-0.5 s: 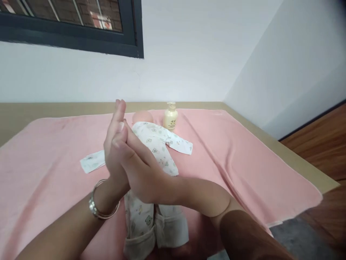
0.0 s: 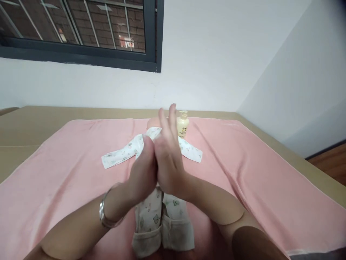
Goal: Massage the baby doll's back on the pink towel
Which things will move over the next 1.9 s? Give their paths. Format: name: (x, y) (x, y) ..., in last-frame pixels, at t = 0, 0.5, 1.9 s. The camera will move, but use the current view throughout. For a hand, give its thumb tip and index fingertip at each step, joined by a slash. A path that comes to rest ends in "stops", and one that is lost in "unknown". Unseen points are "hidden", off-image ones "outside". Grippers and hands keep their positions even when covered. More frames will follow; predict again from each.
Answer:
left hand: (151, 132)/(176, 128) (149, 133)/(154, 133) (155, 137)/(153, 138)
right hand: (157, 132)/(159, 104) (156, 138)/(153, 132) (158, 141)/(161, 137)

